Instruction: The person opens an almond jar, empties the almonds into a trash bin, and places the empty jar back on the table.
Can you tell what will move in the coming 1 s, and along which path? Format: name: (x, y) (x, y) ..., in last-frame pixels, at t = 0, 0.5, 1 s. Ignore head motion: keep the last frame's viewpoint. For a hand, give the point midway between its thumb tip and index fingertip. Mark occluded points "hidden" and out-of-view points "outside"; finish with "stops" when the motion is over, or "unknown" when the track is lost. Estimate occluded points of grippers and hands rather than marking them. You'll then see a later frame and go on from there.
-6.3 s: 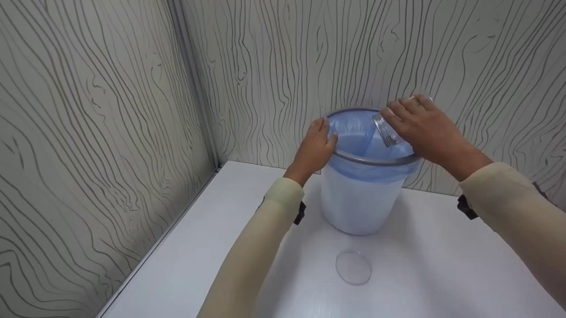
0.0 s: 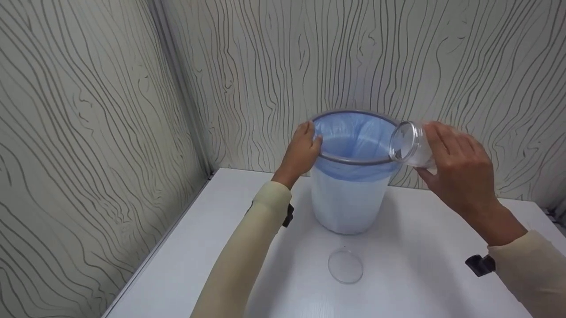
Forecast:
clear almond jar: (419, 147) (421, 151) (424, 159)
right hand: (428, 153) (432, 158) (435, 165)

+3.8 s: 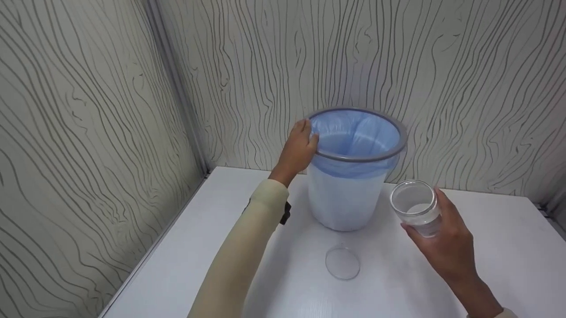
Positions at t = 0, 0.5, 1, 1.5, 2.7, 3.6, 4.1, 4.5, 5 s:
clear almond jar: (418, 209) (415, 217) (412, 222) (407, 228) (401, 241) (396, 249) (394, 252) stops
right hand: (424, 215) (421, 223) (419, 229) (413, 234) (409, 245) (404, 252) (401, 255) (400, 256) (402, 260)

